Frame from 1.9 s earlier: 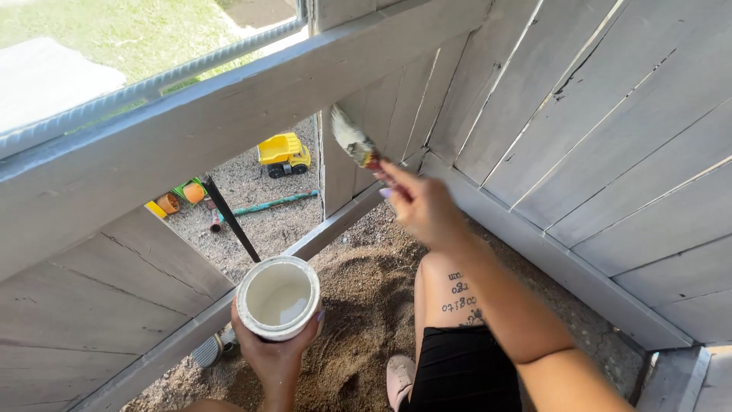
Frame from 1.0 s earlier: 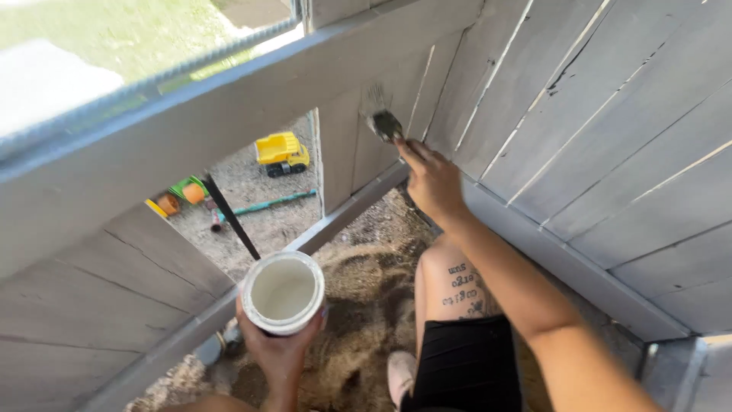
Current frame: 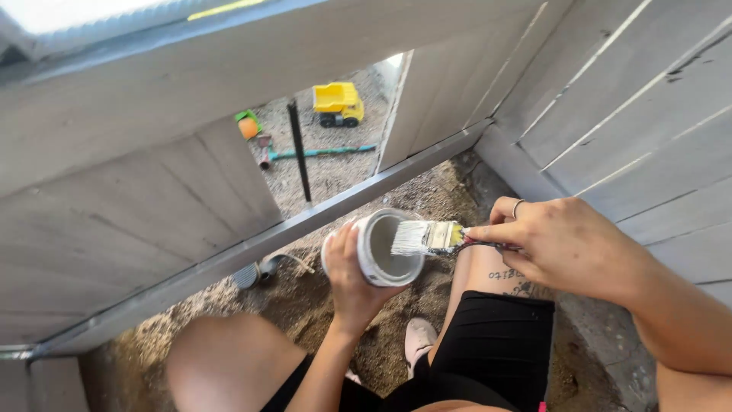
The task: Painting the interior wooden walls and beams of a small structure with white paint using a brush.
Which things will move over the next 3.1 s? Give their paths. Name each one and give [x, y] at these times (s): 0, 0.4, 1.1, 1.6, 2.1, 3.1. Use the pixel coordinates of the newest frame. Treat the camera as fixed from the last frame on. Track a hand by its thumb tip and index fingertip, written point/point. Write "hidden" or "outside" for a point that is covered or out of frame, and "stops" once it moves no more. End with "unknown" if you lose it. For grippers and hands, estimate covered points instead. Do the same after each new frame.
white paint can: [377, 248] [378, 250] [371, 244] [372, 236] [369, 232] [377, 237]
paintbrush with red and yellow handle: [455, 237] [411, 241] [418, 234] [417, 237] [434, 252] [459, 250]
left hand: [410, 274]/[359, 227] [413, 272]/[366, 230] [411, 262]/[375, 227] [409, 257]/[352, 218] [402, 253]/[341, 217] [410, 256]/[351, 218]
right hand: [506, 247]/[471, 235] [449, 245]/[433, 245] [443, 227]/[439, 236] [452, 244]/[440, 235] [457, 268]/[451, 250] [470, 268]/[472, 250]

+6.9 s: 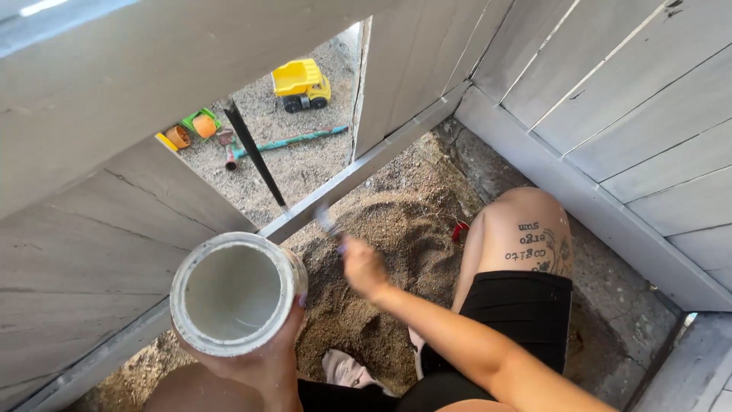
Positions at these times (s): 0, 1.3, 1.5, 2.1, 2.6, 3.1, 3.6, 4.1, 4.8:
white paint can: [237, 293] [230, 284] [223, 291] [191, 297] [195, 301] [193, 305] [183, 312] [168, 324] [166, 312]
paintbrush with red and yellow handle: [339, 238] [505, 84] [488, 91] [284, 247] [340, 177] [384, 159] [333, 210] [371, 191] [377, 185]
left hand: [292, 354]/[188, 384] [283, 285]/[178, 300] [278, 286]/[173, 303] [257, 295]/[134, 320] [262, 302]/[132, 323] [260, 306]/[131, 326] [250, 299]/[128, 334] [244, 308]/[115, 352] [230, 295]/[114, 342]
right hand: [352, 242]/[343, 242] [509, 92]/[503, 93] [489, 105]/[488, 106] [307, 240]/[297, 227] [355, 178]/[341, 179] [384, 169]/[381, 166] [326, 234]/[324, 218] [371, 203]/[364, 200] [368, 203]/[362, 196]

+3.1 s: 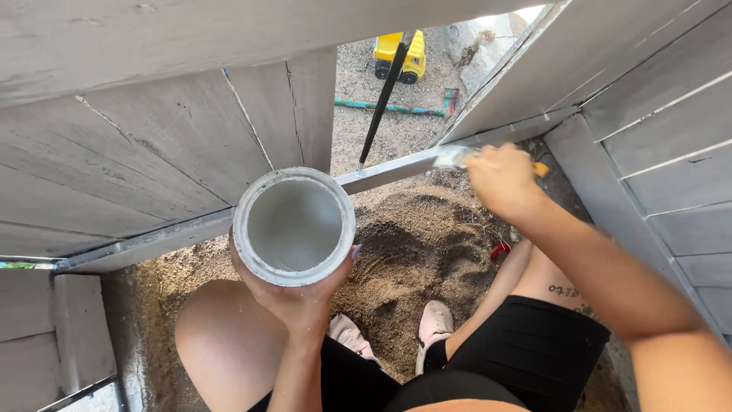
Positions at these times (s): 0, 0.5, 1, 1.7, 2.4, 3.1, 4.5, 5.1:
white paint can: [294, 227] [279, 230] [263, 236] [261, 226] [271, 221] [285, 214] [385, 231] [411, 246]
paintbrush with red and yellow handle: [478, 161] [405, 194] [445, 189] [454, 185] [433, 197] [498, 191] [542, 246] [458, 247]
left hand: [345, 250]/[243, 224] [334, 242]/[233, 231] [324, 248]/[219, 242] [313, 232]/[216, 234] [318, 232]/[224, 229] [325, 230]/[244, 217] [417, 253]/[352, 210] [443, 275]/[394, 222]
right hand: [475, 171]/[472, 168] [391, 214]/[393, 199] [442, 200]/[434, 195] [440, 199]/[435, 190] [427, 208]/[424, 198] [489, 193]/[488, 184] [635, 362]/[544, 237] [440, 255]/[443, 245]

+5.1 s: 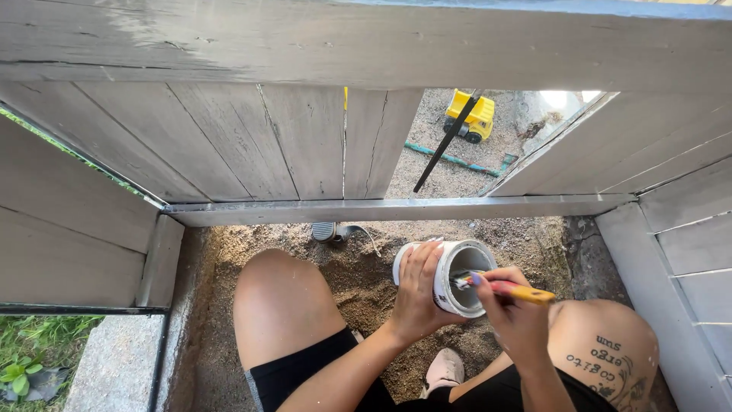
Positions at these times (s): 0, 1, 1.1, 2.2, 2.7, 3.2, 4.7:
white paint can: [450, 276] [414, 255] [407, 250] [293, 219] [277, 219] [272, 221] [269, 220]
paintbrush with red and yellow handle: [494, 286] [496, 275] [488, 281] [386, 239] [323, 185] [410, 186] [364, 203]
left hand: [471, 314]/[442, 248] [440, 283]/[390, 231] [434, 277]/[380, 227] [337, 229]/[249, 220] [321, 222]/[234, 219] [320, 223]/[232, 222] [315, 221]/[225, 222]
right hand: [475, 287]/[481, 281] [515, 297]/[506, 279] [539, 326]/[492, 280] [389, 253]/[387, 246] [332, 213]/[335, 201] [399, 208]/[406, 198] [364, 222]/[366, 214]

